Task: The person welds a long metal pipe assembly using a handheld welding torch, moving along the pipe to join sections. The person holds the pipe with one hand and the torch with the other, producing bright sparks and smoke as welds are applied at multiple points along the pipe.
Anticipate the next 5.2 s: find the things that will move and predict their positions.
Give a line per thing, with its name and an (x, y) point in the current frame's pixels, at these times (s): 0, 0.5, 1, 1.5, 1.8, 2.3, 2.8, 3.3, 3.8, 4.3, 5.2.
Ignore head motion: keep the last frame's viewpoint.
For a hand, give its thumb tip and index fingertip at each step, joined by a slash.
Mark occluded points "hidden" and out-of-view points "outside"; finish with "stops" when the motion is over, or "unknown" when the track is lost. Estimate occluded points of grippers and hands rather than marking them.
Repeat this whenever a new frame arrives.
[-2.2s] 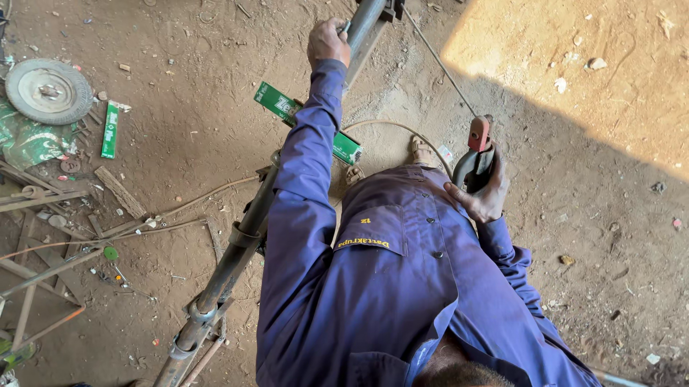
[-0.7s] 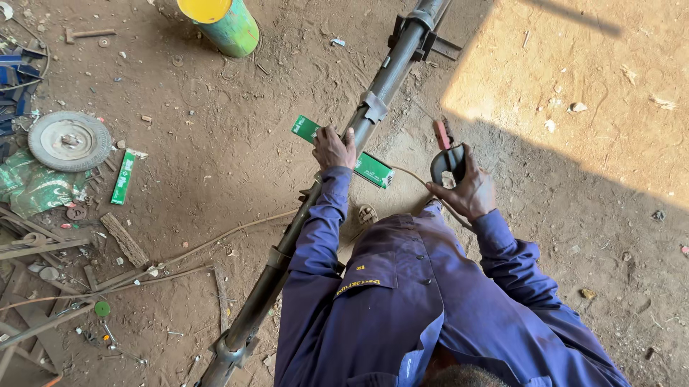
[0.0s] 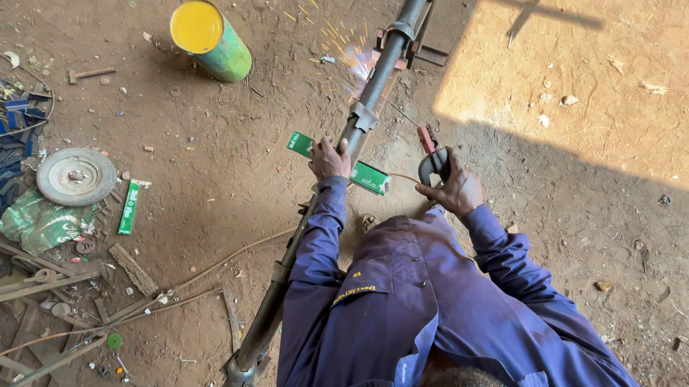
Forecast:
red and black welding electrode holder: (433, 158) (448, 168) (433, 171) (429, 172) (425, 174) (424, 169) (426, 171) (424, 171) (421, 170) (422, 166) (419, 164)
right hand: (418, 187)/(452, 145) (424, 196)/(466, 155) (413, 199)/(452, 154) (409, 201)/(446, 153) (407, 204)/(443, 157) (406, 199)/(442, 153) (406, 200)/(446, 154) (404, 200)/(443, 153) (402, 198)/(439, 153) (403, 197)/(439, 152) (401, 193)/(436, 148)

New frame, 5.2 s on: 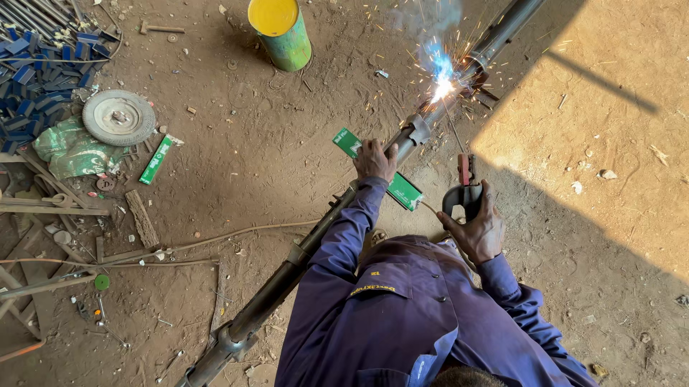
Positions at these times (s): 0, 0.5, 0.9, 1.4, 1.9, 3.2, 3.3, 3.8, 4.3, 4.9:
red and black welding electrode holder: (466, 191) (465, 190) (465, 189) (464, 189) (464, 188) (464, 187) (465, 186) (464, 186) (482, 192) (574, 178)
left hand: (396, 144)/(381, 146) (396, 144)/(380, 144) (396, 144)/(378, 143) (396, 144)/(379, 142) (396, 144)/(380, 143) (397, 143)/(379, 139) (398, 142)/(377, 138) (397, 143)/(379, 139) (391, 145)/(374, 147) (391, 161)/(371, 144)
right hand: (440, 215)/(488, 181) (440, 215)/(486, 180) (439, 215)/(486, 180) (439, 215)/(485, 180) (438, 213)/(486, 178) (438, 213)/(484, 177) (438, 213)/(485, 177) (439, 213)/(485, 177) (453, 214)/(502, 179) (541, 202)/(587, 175)

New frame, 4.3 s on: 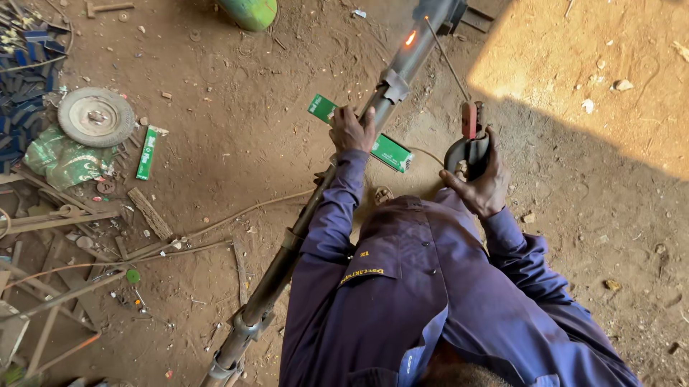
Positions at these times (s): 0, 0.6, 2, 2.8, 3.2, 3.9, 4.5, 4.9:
red and black welding electrode holder: (470, 145) (569, 112) (516, 120) (472, 183) (468, 188) (463, 187) (457, 187) (454, 185)
left hand: (371, 107)/(355, 111) (375, 123)/(350, 108) (350, 184)/(326, 167) (345, 184)/(326, 168) (344, 184)/(326, 169) (339, 184)/(325, 170) stops
right hand: (442, 174)/(491, 128) (535, 145)/(585, 106) (539, 154)/(516, 102) (487, 220)/(476, 163) (486, 225)/(474, 168) (480, 225)/(466, 169) (471, 222)/(462, 166) (468, 222)/(456, 166)

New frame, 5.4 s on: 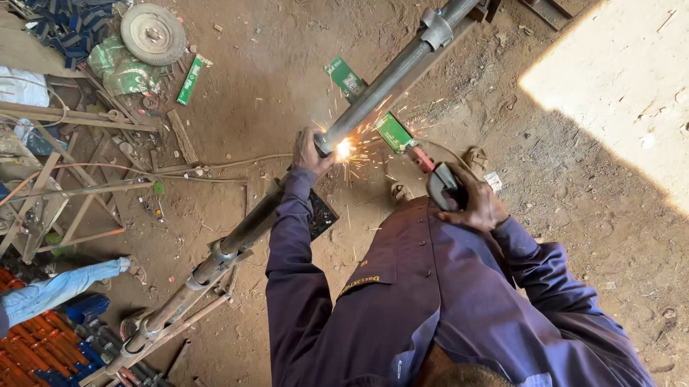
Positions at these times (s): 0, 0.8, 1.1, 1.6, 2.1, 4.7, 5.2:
red and black welding electrode holder: (439, 178) (489, 176) (512, 147) (530, 92) (491, 34) outside (431, 24)
left hand: (333, 152)/(319, 131) (335, 147)/(321, 127) (334, 148)/(318, 126) (309, 172)/(288, 161) (299, 188)/(276, 182) unknown
right hand: (440, 217)/(450, 160) (484, 220)/(501, 159) (514, 194)/(522, 130) (546, 139)/(540, 72) (516, 81)/(498, 4) (439, 3)/(402, 5) (458, 70)/(420, 4)

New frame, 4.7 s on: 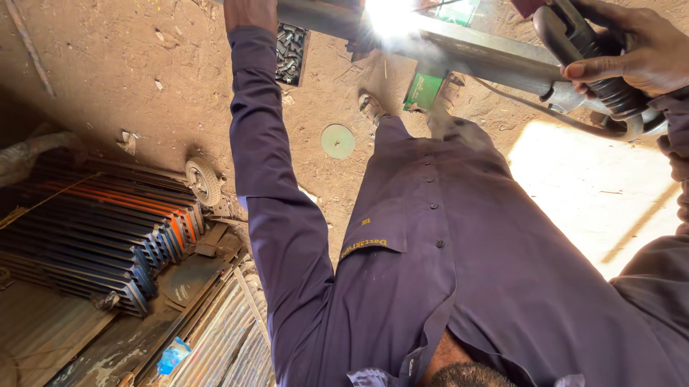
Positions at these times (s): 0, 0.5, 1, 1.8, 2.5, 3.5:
red and black welding electrode holder: (576, 45) (526, 106) (400, 166) (373, 168) stops
right hand: (567, 74)/(565, 10) (482, 156)/(550, 82) (370, 187)/(425, 166) (342, 188)/(396, 171) stops

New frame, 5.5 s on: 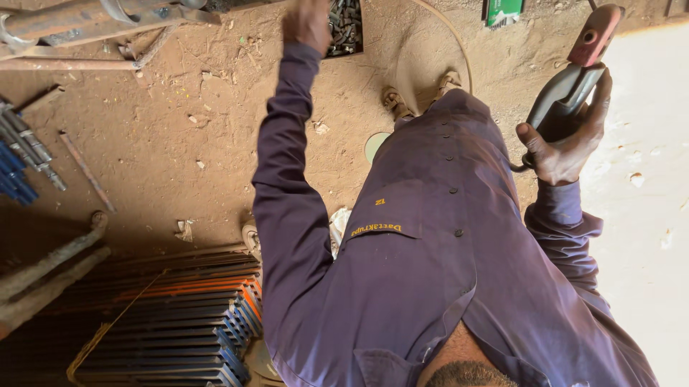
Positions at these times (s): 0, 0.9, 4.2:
red and black welding electrode holder: (573, 86) (595, 31) (475, 17)
right hand: (522, 132)/(604, 82) (550, 90)/(628, 20) (456, 80)/outside

